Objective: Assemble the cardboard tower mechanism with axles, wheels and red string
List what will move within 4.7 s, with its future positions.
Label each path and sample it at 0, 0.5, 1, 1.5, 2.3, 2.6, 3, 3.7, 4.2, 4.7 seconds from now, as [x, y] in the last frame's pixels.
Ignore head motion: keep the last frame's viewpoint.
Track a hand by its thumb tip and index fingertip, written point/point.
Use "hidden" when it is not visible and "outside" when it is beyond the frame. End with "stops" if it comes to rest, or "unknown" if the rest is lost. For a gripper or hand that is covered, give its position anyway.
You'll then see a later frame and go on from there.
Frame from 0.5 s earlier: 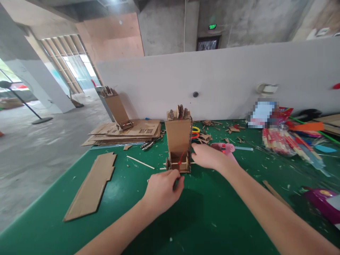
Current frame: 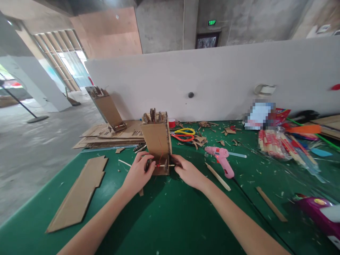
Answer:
cardboard tower mechanism with wheels and red string: [157, 143] [158, 140] [157, 139] [165, 137] [167, 137] stops
slim metal craft knife: hidden hidden hidden hidden hidden [176, 169] [177, 172] [182, 173] stops
left hand: [154, 162]/[154, 158] [154, 162]/[154, 157] [154, 164]/[155, 158] [161, 167]/[160, 150] [167, 171]/[168, 172] [166, 174]/[167, 176] [167, 178]/[167, 182] [166, 182]/[169, 184] [165, 184]/[168, 186] [164, 184]/[167, 187]
right hand: [176, 168]/[167, 156] [182, 164]/[178, 160] [185, 140]/[184, 136] [180, 137]/[182, 134] [190, 150]/[185, 132] [194, 184]/[178, 166] [195, 186]/[180, 170] [187, 177]/[189, 174] [187, 180]/[188, 176] [188, 179]/[188, 177]

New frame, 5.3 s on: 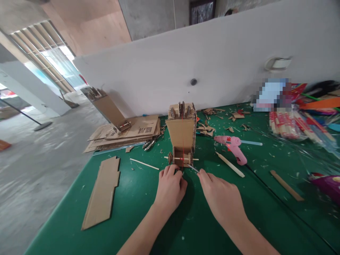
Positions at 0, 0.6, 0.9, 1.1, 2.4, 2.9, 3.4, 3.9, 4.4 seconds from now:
cardboard tower mechanism with wheels and red string: [182, 135] [182, 135] [182, 135] [182, 135] [183, 135] [182, 136] [183, 138] [185, 142] [181, 142]
slim metal craft knife: [195, 170] [194, 171] [195, 171] [196, 173] [198, 145] stops
left hand: [179, 179]/[182, 182] [181, 180]/[183, 181] [180, 180]/[182, 182] [179, 179]/[180, 184] [165, 164]/[170, 154] [168, 158]/[169, 159] [170, 160]/[171, 161] [188, 180]/[194, 177] [160, 145]/[155, 128]
right hand: [204, 177]/[203, 175] [201, 177]/[201, 178] [204, 178]/[202, 180] [204, 180]/[205, 183] [202, 159]/[198, 156] [202, 155]/[199, 152] [205, 152]/[203, 150] [194, 176]/[200, 183] [200, 174]/[204, 181]

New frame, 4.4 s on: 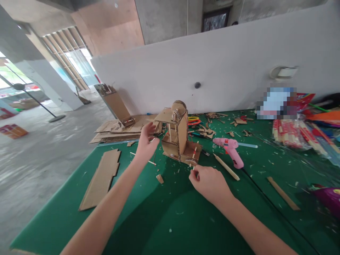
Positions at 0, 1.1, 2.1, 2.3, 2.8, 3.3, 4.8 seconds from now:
cardboard tower mechanism with wheels and red string: [176, 136] [169, 141] [171, 141] stops
left hand: [158, 139]/[155, 124] [151, 133]/[156, 127] [153, 133]/[155, 133] [153, 134]/[156, 131] [152, 134]/[155, 130] [152, 134]/[155, 132] [153, 134]/[155, 134]
right hand: [195, 172]/[198, 179] [195, 167]/[200, 172] [201, 153]/[205, 157] [204, 152]/[208, 157] [203, 155]/[207, 160] [200, 156]/[202, 158] [203, 152]/[206, 155]

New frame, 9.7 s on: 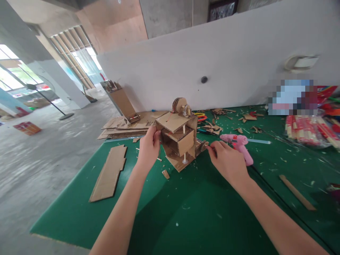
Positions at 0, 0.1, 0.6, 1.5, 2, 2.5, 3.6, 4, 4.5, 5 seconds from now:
left hand: [160, 133]/[161, 135] [160, 133]/[161, 135] [160, 133]/[161, 135] [161, 133]/[162, 135] [161, 133]/[162, 135] [161, 134]/[162, 135] [169, 129]/[170, 127] [175, 126]/[173, 125] [176, 133]/[171, 129] [176, 137]/[171, 131]
right hand: [210, 146]/[214, 149] [211, 146]/[214, 149] [213, 145]/[217, 149] [211, 152]/[212, 155] [209, 151]/[209, 153] [214, 150]/[215, 155] [210, 152]/[211, 154] [212, 147]/[213, 148] [209, 150]/[207, 150] [212, 147]/[215, 145]

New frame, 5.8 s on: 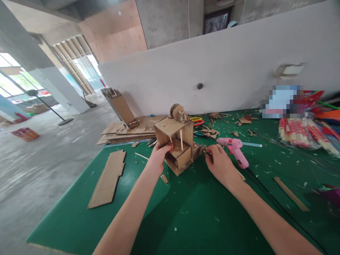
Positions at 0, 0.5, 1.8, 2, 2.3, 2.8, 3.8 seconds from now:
left hand: [174, 146]/[170, 141] [173, 144]/[170, 141] [170, 162]/[172, 139] [170, 162]/[171, 139] [164, 158]/[160, 145] [169, 164]/[167, 150] [177, 152]/[173, 151]
right hand: [208, 154]/[206, 153] [206, 154]/[205, 149] [191, 158]/[184, 151] [191, 159]/[185, 152] [188, 163]/[186, 153] [183, 174]/[177, 159] [181, 172]/[176, 159]

